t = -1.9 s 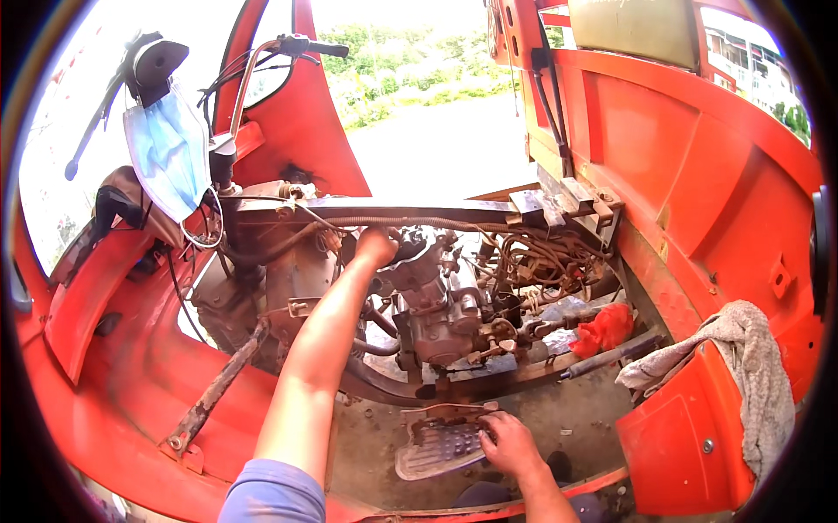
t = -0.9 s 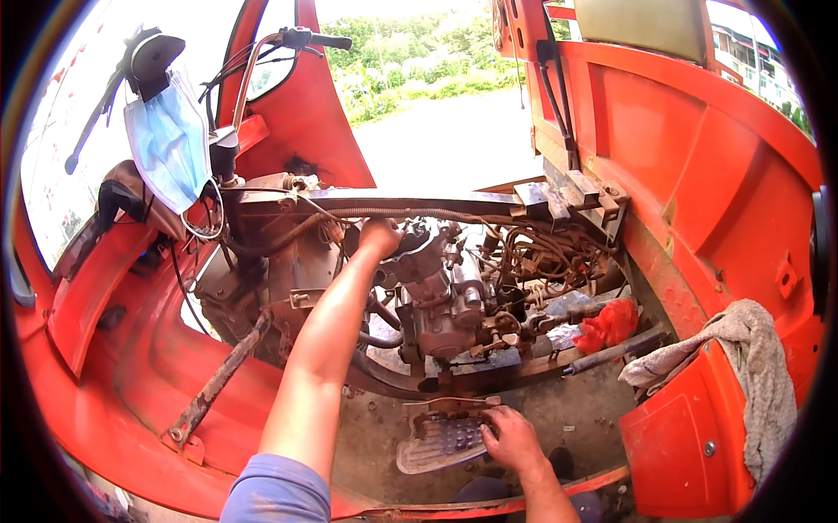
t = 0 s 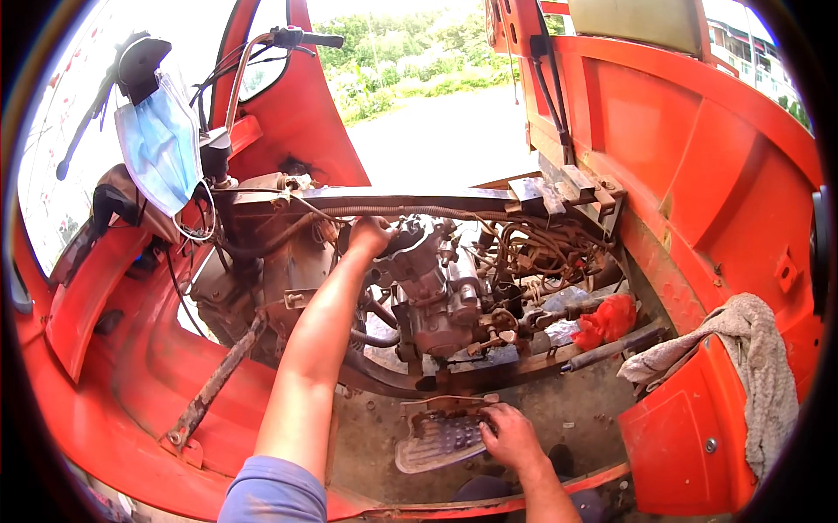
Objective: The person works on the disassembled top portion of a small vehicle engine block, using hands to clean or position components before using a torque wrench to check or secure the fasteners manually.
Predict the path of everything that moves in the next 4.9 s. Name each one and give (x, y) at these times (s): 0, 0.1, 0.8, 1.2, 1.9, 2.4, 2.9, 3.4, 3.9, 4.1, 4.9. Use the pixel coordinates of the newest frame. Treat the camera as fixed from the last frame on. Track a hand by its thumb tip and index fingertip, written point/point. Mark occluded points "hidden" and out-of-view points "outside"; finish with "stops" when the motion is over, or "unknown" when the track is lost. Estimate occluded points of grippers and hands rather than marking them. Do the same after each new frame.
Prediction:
left hand: (397, 232)/(389, 229) (398, 231)/(389, 229) (405, 224)/(399, 215) (416, 224)/(410, 216) (417, 226)/(407, 217) (422, 227)/(413, 215) stops

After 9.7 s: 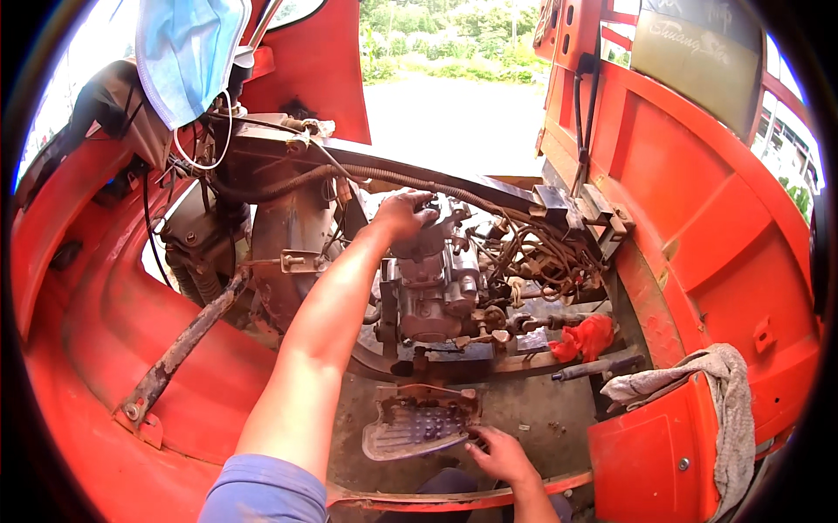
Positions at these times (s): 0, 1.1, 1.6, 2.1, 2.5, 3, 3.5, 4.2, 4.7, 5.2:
left hand: (435, 214)/(429, 194) (382, 208)/(375, 212) (377, 209)/(374, 208) (378, 208)/(373, 206) (377, 208)/(375, 206) (378, 210)/(374, 209) (376, 210)/(373, 207) (377, 209)/(373, 208) (372, 210)/(371, 206) (363, 213)/(360, 208)

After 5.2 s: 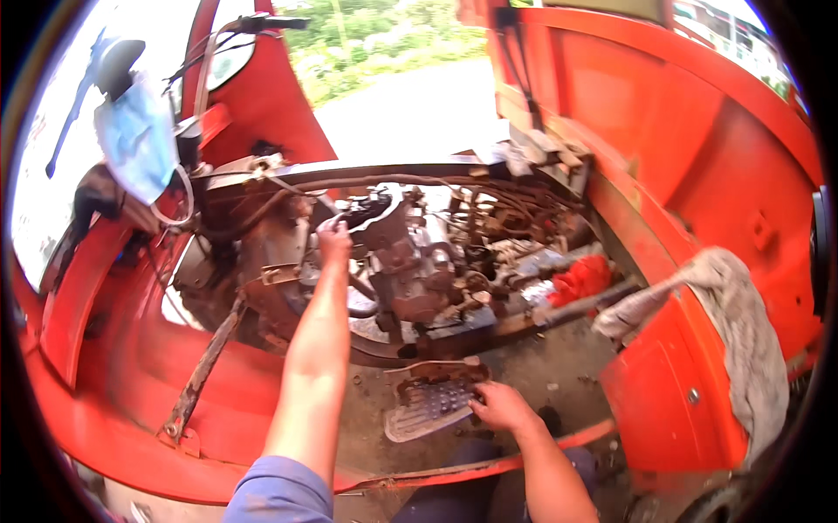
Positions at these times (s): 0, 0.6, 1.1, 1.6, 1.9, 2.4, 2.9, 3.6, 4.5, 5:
L-shaped metal socket wrench: hidden hidden (630, 505) (630, 505) (630, 505) hidden hidden (481, 340) (424, 195) (468, 209)
left hand: (329, 226)/(327, 222) (425, 384)/(423, 387) (427, 412)/(416, 420) (427, 415)/(421, 421) (425, 419)/(419, 421) (437, 439)/(425, 438) (478, 444)/(472, 432) (438, 283)/(449, 272) (347, 145)/(340, 152) (344, 144)/(338, 150)
right hand: (462, 405)/(465, 392) outside outside outside outside/(595, 520) (606, 501)/(615, 496) outside (491, 375)/(488, 374) (443, 210)/(422, 192) (436, 241)/(435, 242)

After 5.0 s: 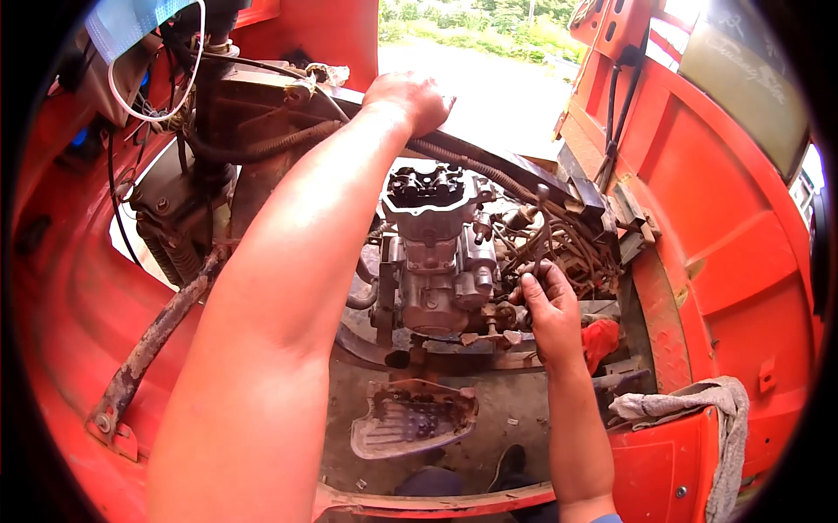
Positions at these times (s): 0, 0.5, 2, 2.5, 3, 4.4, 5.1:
L-shaped metal socket wrench: (543, 238) (515, 252) (476, 226) (414, 195) (493, 220) (498, 206) (431, 203)
right hand: (523, 274)/(518, 272) (536, 254)/(519, 251) (453, 243)/(468, 217) (402, 191)/(391, 199) (493, 209)/(484, 212) (499, 203)/(493, 208) (421, 207)/(415, 211)

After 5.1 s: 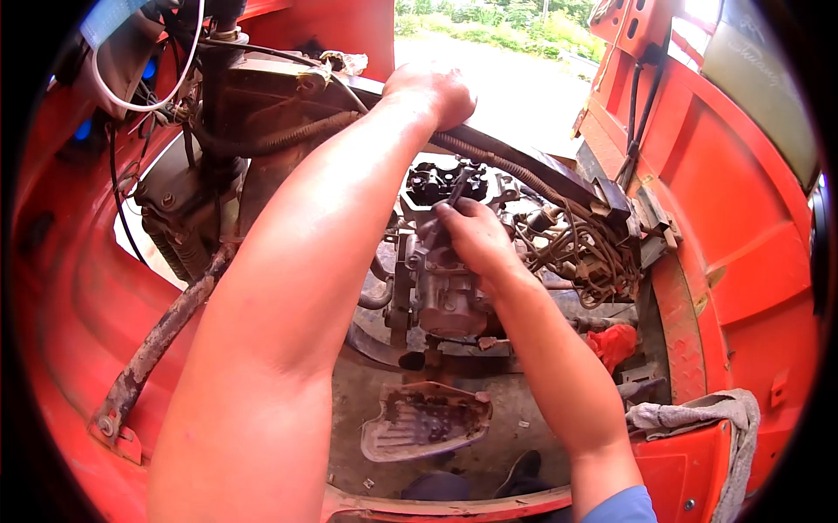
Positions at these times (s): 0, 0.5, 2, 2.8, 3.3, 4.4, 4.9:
L-shaped metal socket wrench: (450, 201) (522, 204) (455, 210) (522, 201) (433, 192) (486, 209) (478, 205)
right hand: (440, 206)/(433, 209) (520, 200)/(514, 205) (457, 206)/(447, 212) (524, 202)/(518, 209) (423, 199)/(414, 203) (485, 219)/(477, 222) (481, 218)/(473, 222)

